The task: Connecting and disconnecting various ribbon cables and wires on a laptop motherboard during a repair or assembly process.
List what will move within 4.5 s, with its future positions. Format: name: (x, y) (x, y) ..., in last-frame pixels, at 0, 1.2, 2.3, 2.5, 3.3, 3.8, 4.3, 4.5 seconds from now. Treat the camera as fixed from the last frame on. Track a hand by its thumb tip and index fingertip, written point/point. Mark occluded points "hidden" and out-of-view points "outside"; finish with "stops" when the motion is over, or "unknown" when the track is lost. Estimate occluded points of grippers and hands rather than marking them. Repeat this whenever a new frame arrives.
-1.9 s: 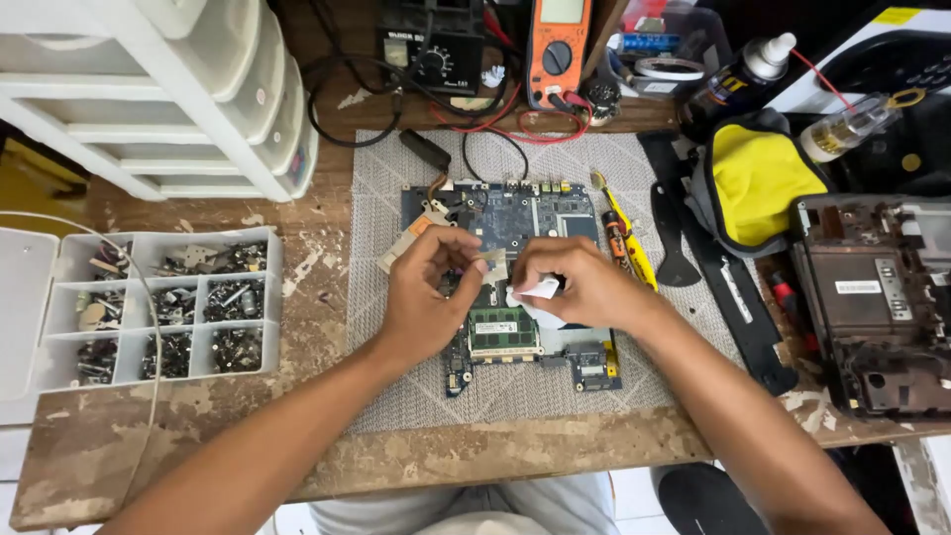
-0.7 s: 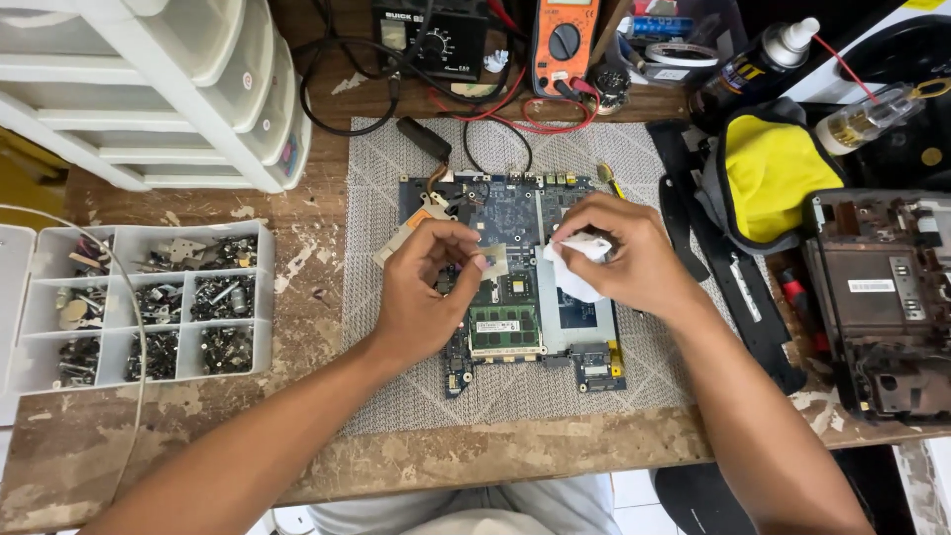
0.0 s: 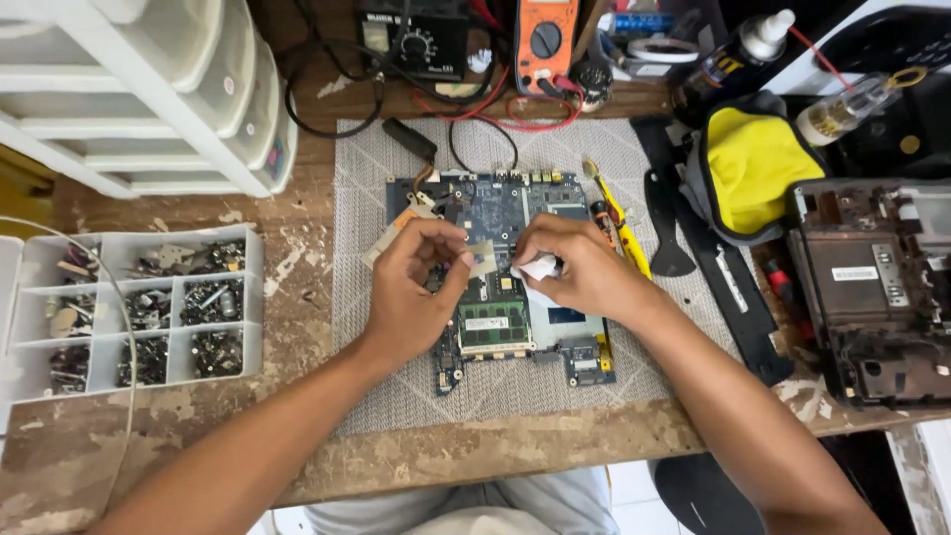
small square processor chip: (480, 259) (479, 255) (468, 238) (462, 212) (473, 222) stops
crumpled white tissue: (539, 276) (518, 278) (545, 257) (545, 255) (526, 285) (511, 277) (553, 270) (533, 270)
left hand: (467, 253)/(463, 238) (468, 254)/(462, 236) (441, 236)/(452, 228) (439, 231)/(452, 211) (475, 295)/(468, 282) (475, 298)/(465, 283) (477, 278)/(468, 271) (478, 281)/(472, 276)
right hand: (526, 276)/(517, 266) (511, 285)/(499, 276) (532, 254)/(519, 246) (534, 257)/(520, 246) (518, 283)/(500, 275) (513, 275)/(497, 273) (540, 268)/(531, 262) (534, 279)/(508, 264)

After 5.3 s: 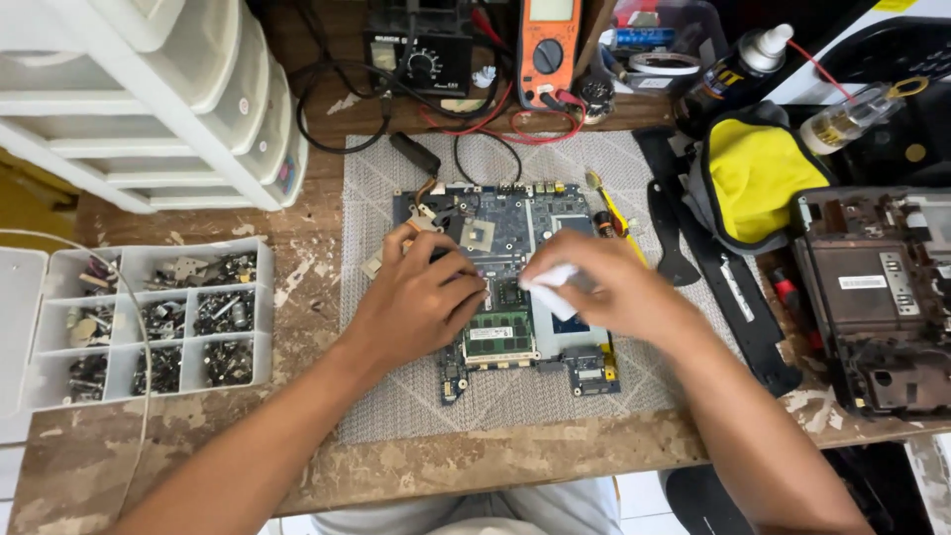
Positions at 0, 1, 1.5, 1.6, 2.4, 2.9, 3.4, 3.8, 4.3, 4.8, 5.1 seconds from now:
crumpled white tissue: (553, 287) (664, 295) (723, 299) stops
yellow toothbrush: (618, 218) (646, 217) (564, 270) (556, 286) (551, 298) (549, 292) (532, 289) (541, 288) (526, 288) (553, 251) (545, 267)
left hand: (483, 291)/(479, 293) (488, 292)/(485, 293) (483, 296)/(479, 294) (483, 299)/(480, 295) (481, 298)/(479, 299) (480, 298)/(478, 298) (482, 289)/(480, 291) (427, 254)/(469, 242) (411, 247)/(448, 237) (458, 277)/(481, 296) (462, 325)/(505, 305)
right hand: (554, 280)/(528, 279) (616, 231)/(627, 220) (563, 270)/(544, 275) (550, 288)/(539, 296) (560, 300)/(557, 310) (551, 295)/(550, 302) (537, 290)/(538, 295) (552, 289)/(550, 294) (544, 294)/(539, 298) (556, 260)/(559, 264) (553, 276)/(550, 274)

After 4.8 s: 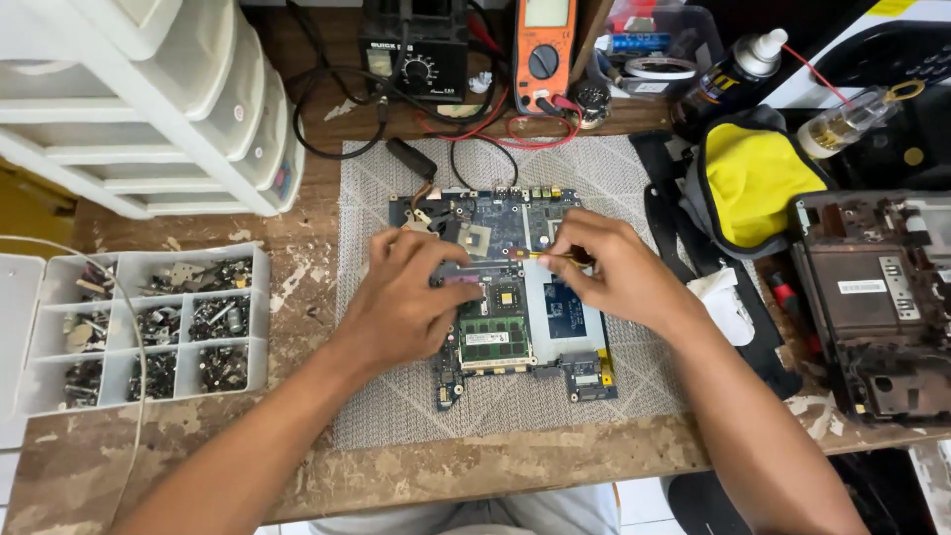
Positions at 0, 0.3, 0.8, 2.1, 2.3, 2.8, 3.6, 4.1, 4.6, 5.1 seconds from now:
yellow toothbrush: (547, 256) (542, 274) (546, 274) (540, 293) (540, 294) (537, 293) (537, 295) (529, 286) (540, 283) (539, 299)
left hand: (455, 281)/(478, 300) (458, 329)/(502, 309) (453, 333)/(499, 308) (472, 322)/(508, 289) stops
right hand: (553, 264)/(556, 268) (550, 281)/(547, 278) (556, 280)/(549, 274) (551, 296)/(554, 300) (550, 299)/(555, 303) (546, 294)/(549, 299) (553, 301)/(552, 304) (537, 294)/(537, 299) (556, 287)/(553, 291) (551, 304)/(551, 308)

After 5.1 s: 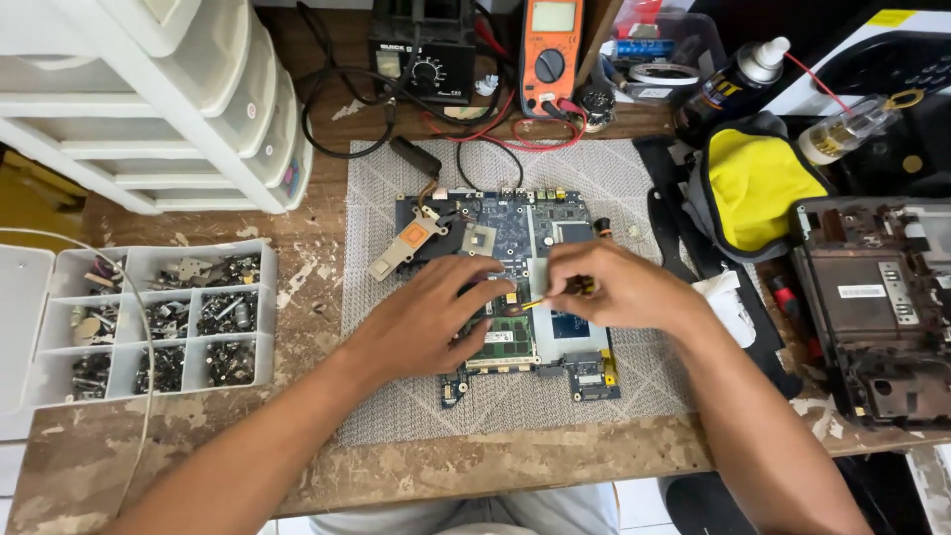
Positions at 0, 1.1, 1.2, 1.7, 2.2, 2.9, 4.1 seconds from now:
left hand: (483, 324)/(514, 291) (482, 323)/(514, 290) (484, 320)/(515, 291) (469, 303)/(496, 295) (466, 303)/(492, 302) (470, 304)/(484, 306) (728, 530)/(780, 501)

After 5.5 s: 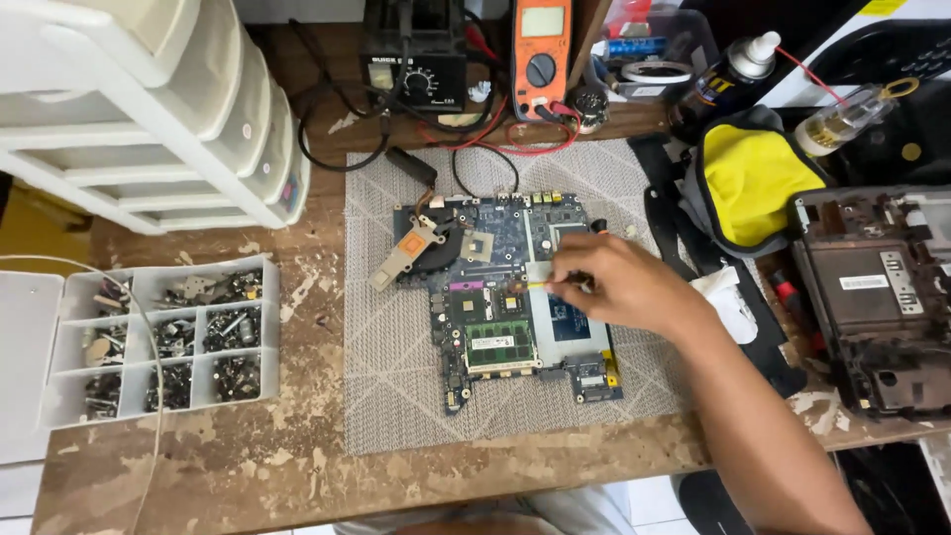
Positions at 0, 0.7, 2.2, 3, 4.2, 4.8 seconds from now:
yellow toothbrush: (545, 284) (536, 301) (541, 284) (544, 288) (535, 278) (544, 281)
left hand: outside (467, 298)/(492, 285) (475, 297)/(485, 301) (479, 296)/(489, 298) (480, 297)/(479, 295) (479, 300)/(478, 298)
right hand: (563, 288)/(558, 296) (554, 302)/(548, 311) (556, 292)/(548, 297) (556, 291)/(554, 301) (541, 286)/(550, 292) (554, 287)/(556, 292)

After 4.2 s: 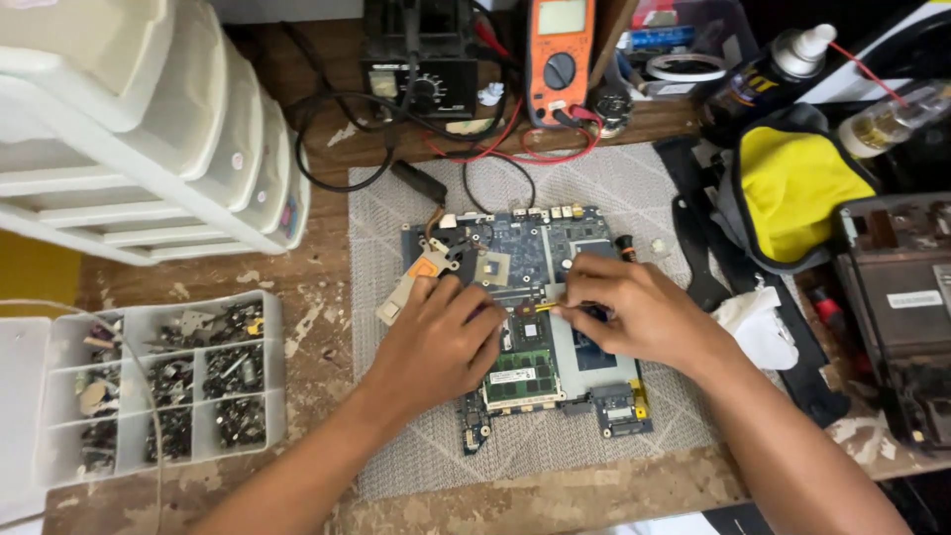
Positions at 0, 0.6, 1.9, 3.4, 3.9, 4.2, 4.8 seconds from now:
yellow toothbrush: (557, 305) (567, 306) (554, 312) (555, 312) (560, 337) (555, 334) (570, 332)
right hand: (564, 313)/(574, 320) (578, 313)/(580, 318) (570, 316)/(566, 324) (569, 318)/(570, 326) (574, 341)/(576, 348) (570, 335)/(571, 346) (589, 332)/(590, 343)

